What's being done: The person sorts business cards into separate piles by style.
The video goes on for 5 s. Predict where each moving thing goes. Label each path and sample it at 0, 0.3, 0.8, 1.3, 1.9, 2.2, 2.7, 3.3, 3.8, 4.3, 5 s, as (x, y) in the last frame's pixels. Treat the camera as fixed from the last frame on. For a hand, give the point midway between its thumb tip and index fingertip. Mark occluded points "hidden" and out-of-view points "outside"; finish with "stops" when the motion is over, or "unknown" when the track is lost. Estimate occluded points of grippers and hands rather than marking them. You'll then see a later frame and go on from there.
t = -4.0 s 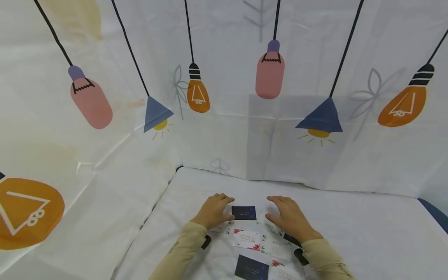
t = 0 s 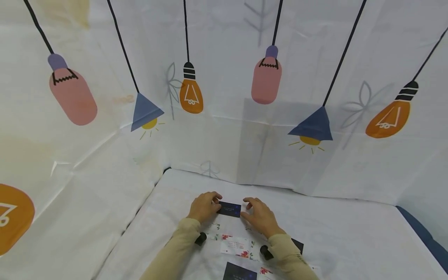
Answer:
dark navy business card: (297, 246) (297, 246) (297, 246) (297, 246) (297, 246) (297, 246) (294, 240) (295, 241) (295, 243) (294, 239) (285, 232)
left hand: (222, 205) (230, 210) (248, 217) (264, 227) (277, 235) (282, 239) (283, 243) (284, 242) (285, 241) (284, 235) (274, 225)
right hand: (243, 210) (250, 213) (268, 222) (283, 231) (295, 244) (299, 249) (302, 252) (304, 253) (304, 254) (303, 248) (292, 237)

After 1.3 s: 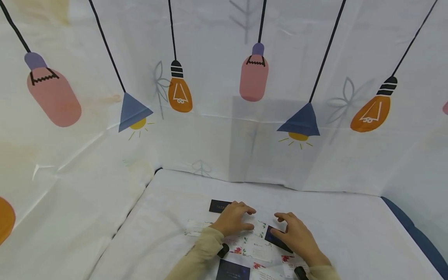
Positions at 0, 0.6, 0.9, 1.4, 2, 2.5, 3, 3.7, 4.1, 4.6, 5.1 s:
dark navy business card: (278, 240) (278, 240) (278, 240) (279, 234) (281, 236) (281, 238) (280, 234) (270, 226) (261, 216) (248, 209) (239, 205)
left hand: (256, 223) (268, 230) (273, 234) (275, 237) (275, 237) (277, 235) (276, 229) (265, 220) (256, 211) (243, 205) (232, 201)
right hand: (274, 226) (286, 238) (289, 243) (292, 245) (295, 246) (295, 247) (293, 241) (283, 231) (273, 220) (261, 213) (249, 207)

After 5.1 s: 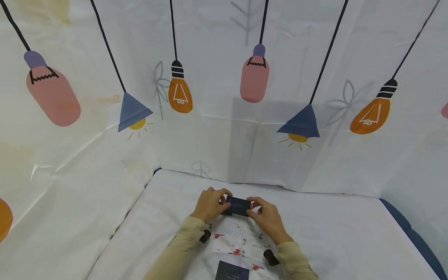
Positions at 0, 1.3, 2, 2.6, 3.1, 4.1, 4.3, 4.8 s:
dark navy business card: (239, 206) (221, 205) stops
left hand: (232, 202) (214, 202) (214, 205) (212, 206) (211, 212) (225, 236) (228, 250) (228, 272)
right hand: (248, 208) (230, 206) (230, 208) (232, 208) (238, 210) (241, 221) (244, 225) (248, 230)

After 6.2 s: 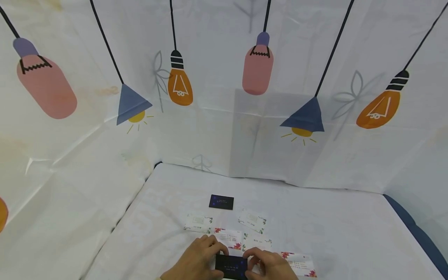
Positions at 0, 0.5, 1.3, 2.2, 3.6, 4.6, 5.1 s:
dark navy business card: (232, 267) (232, 267) (231, 258) (226, 236) (224, 203) stops
left hand: (227, 269) (225, 268) (222, 255) (218, 233) (217, 198) stops
right hand: (245, 271) (245, 271) (243, 262) (239, 237) (236, 202) stops

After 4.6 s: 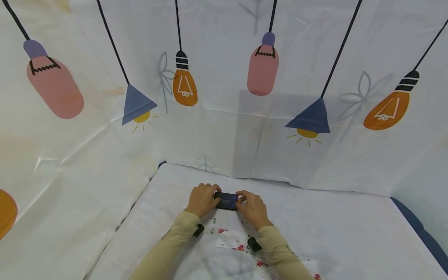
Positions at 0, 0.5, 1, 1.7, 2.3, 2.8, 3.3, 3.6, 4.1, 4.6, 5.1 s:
white business card with green leaves: (245, 221) (245, 221) (245, 221) (245, 221) (245, 221) (245, 221) (245, 221) (245, 221) (245, 221) (245, 221) (262, 225)
left hand: (220, 198) (220, 198) (220, 199) (221, 201) (223, 198) (232, 204) (244, 214) (248, 216) (253, 219) stops
right hand: (237, 202) (236, 203) (236, 203) (236, 207) (241, 203) (249, 205) (255, 210) (260, 214) (269, 219) (271, 226) (269, 225)

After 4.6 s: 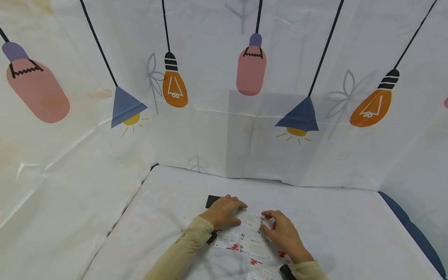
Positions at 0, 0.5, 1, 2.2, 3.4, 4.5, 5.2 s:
white business card with green leaves: (250, 222) (248, 222) (248, 222) (247, 208) stops
left hand: (245, 218) (245, 218) (244, 217) (242, 204) (241, 205) (247, 223) (249, 245)
right hand: (263, 224) (261, 223) (261, 223) (260, 209) (259, 210) (263, 217) (265, 224)

